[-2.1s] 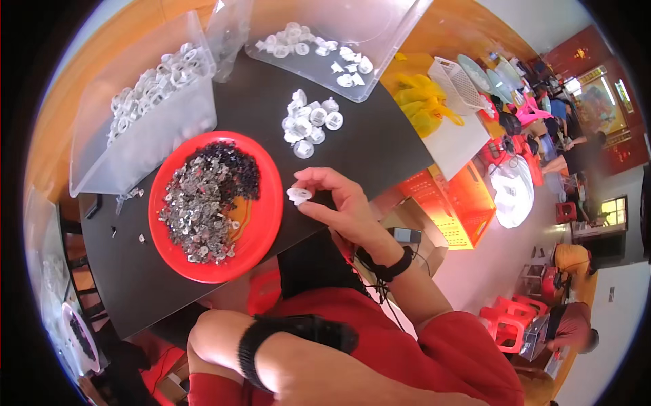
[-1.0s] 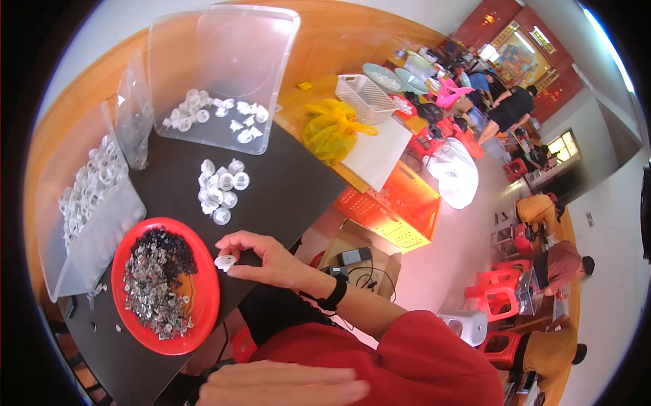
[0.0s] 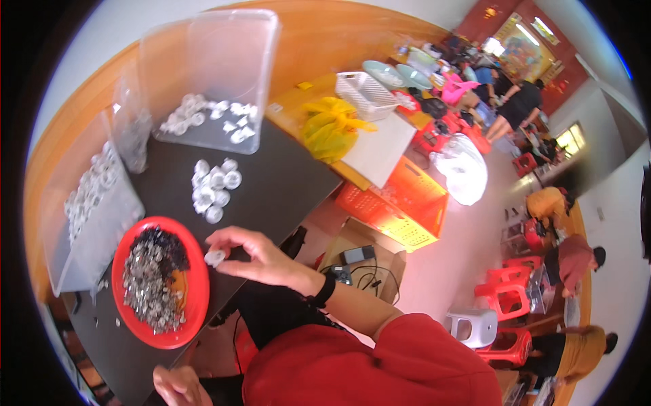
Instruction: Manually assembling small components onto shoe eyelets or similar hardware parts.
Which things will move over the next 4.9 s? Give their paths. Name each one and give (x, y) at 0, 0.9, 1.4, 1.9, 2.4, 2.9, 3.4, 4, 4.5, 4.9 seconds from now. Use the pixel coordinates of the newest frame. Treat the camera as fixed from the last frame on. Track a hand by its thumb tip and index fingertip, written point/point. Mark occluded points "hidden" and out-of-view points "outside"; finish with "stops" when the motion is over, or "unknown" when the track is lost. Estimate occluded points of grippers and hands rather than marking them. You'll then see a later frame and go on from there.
white round plastic housing: (215, 258) (221, 315) (186, 338) (185, 342) (182, 340) (177, 324) (173, 320) (175, 307) stops
left hand: outside/(154, 372) (219, 331)/(205, 304) (185, 351)/(174, 331) (184, 354)/(173, 335) (180, 349)/(173, 332) (172, 324)/(170, 310) (169, 315)/(169, 312) (187, 315)/(161, 298) (192, 318)/(171, 302) (187, 316)/(168, 299)
right hand: (220, 270)/(210, 244) (234, 318)/(215, 301) (207, 268)/(205, 262) (190, 282)/(190, 280) (191, 287)/(189, 285) (179, 301)/(177, 297) (177, 306)/(170, 298) (183, 299)/(178, 293) (186, 307)/(176, 306) (181, 300)/(177, 292)

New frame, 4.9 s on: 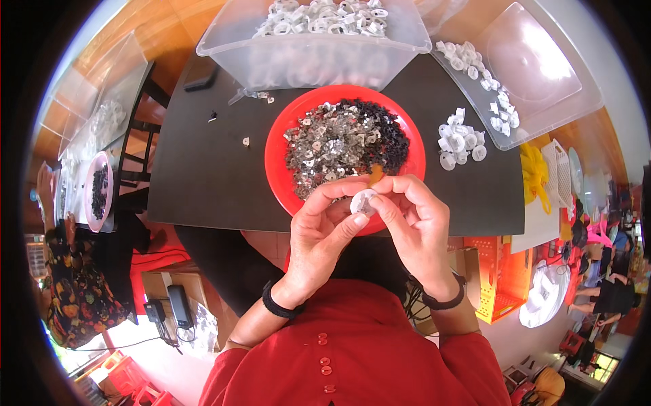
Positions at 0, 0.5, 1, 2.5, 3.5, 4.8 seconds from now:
white round plastic housing: (363, 203) (359, 198) (341, 201) (337, 194) hidden (345, 206)
small silver metal clip: (366, 204) (354, 204) (342, 204) (337, 194) hidden hidden
left hand: (364, 218)/(360, 187) (352, 203)/(361, 182) (331, 203)/(343, 179) (332, 197)/(339, 181) unknown
right hand: (373, 201)/(376, 191) (371, 199)/(373, 195) (398, 174)/(397, 169) (412, 187)/(397, 169) (398, 188)/(399, 184) (391, 206)/(398, 203)

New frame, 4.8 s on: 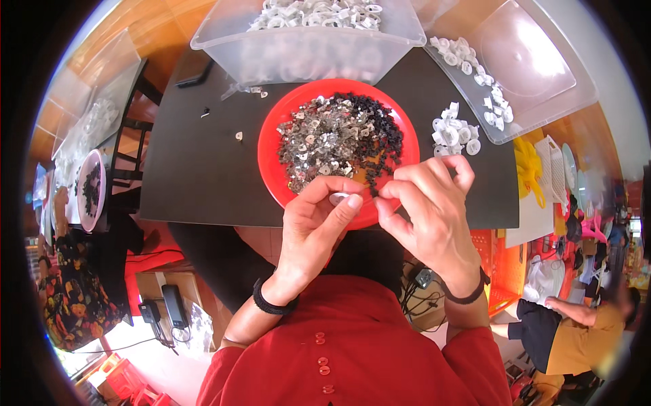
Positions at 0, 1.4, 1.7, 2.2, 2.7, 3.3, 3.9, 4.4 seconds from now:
white round plastic housing: (340, 199) (366, 198) (373, 196) (370, 196) (365, 202) (384, 82) hidden hidden
left hand: (352, 199)/(357, 189) (355, 194)/(372, 181) (359, 202)/(371, 176) (359, 207)/(366, 180) (361, 215)/(366, 187) (355, 204)/(363, 180) (355, 206)/(363, 184) (356, 209)/(364, 187)
right hand: (386, 199)/(393, 195) (387, 202)/(393, 197) (390, 199)/(396, 191) (381, 208)/(385, 204) (376, 216)/(379, 206) (421, 92)/(422, 90) (459, 149)/(462, 144) (440, 159)/(446, 156)

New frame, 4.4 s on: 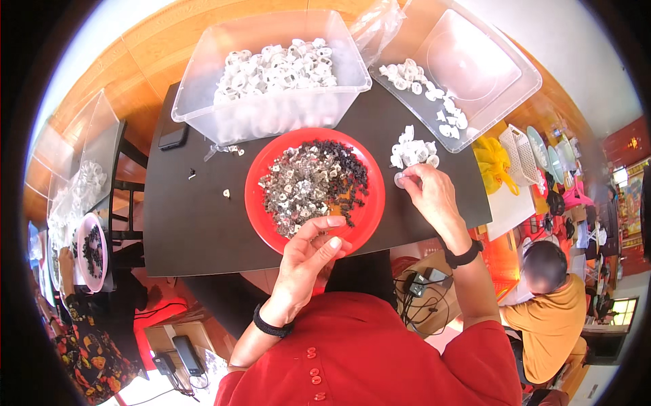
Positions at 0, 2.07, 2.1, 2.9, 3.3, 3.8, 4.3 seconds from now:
white round plastic housing: (402, 180) (337, 217) (333, 216) (311, 216) (312, 217) (331, 234) (332, 240)
left hand: (337, 241)/(340, 221) (318, 231)/(313, 203) (314, 228)/(310, 201) (293, 220)/(297, 198) (295, 222)/(301, 199) (335, 234)/(335, 220) (337, 236)/(335, 233)
right hand: (404, 180)/(409, 176) (380, 212)/(376, 212) (387, 206)/(384, 206) (360, 208)/(358, 204) (345, 220)/(341, 218) (353, 229)/(355, 225) (349, 224)/(348, 223)

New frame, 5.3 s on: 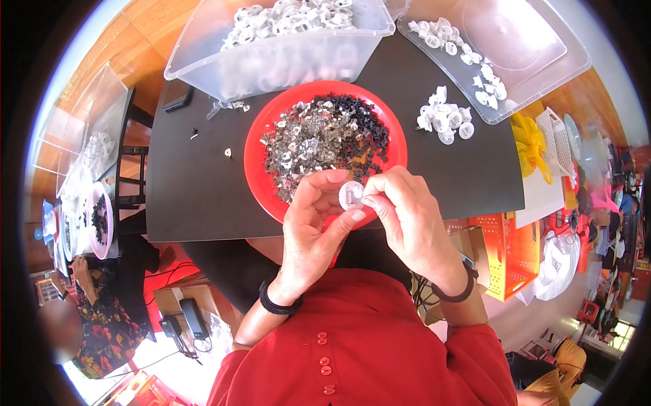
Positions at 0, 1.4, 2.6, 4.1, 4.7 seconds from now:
white round plastic housing: (352, 195) (355, 187) (353, 178) (333, 185) (324, 197)
small silver metal clip: (353, 197) hidden (355, 178) hidden hidden
left hand: (357, 213)/(342, 174) (350, 197)/(356, 174) (346, 196)/(348, 165) (322, 186)/(335, 163) (310, 197)/(325, 180)
right hand: (372, 199)/(376, 195) (368, 187)/(368, 181) (361, 190)/(366, 183) (385, 182)/(390, 180) (374, 187)/(377, 184)

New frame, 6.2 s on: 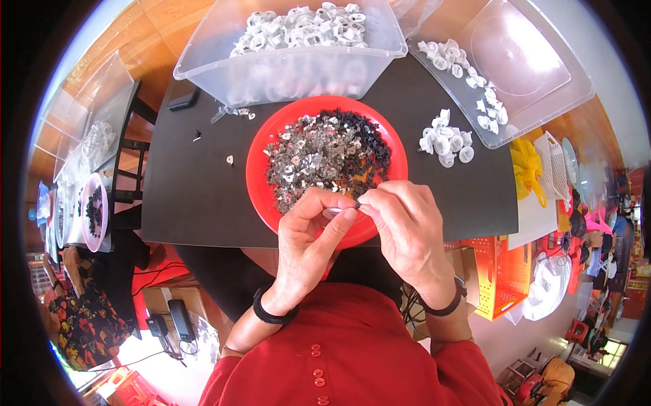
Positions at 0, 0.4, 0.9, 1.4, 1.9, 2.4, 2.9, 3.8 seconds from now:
white round plastic housing: (335, 211) hidden hidden hidden (351, 214) (362, 203) (356, 206) (353, 39)
left hand: (350, 211)/(351, 206) (347, 210)/(353, 214) (344, 211)/(349, 210) (341, 212)/(351, 204) (343, 205)/(356, 200) (345, 208)/(357, 187) (353, 223)/(352, 195) (336, 212)/(335, 180)
right hand: (370, 207)/(369, 199) (364, 210)/(363, 199) (364, 213)/(368, 203) (369, 213)/(375, 200) (372, 213)/(378, 204) (373, 215)/(381, 205) (368, 218)/(373, 206) (408, 66)/(415, 65)

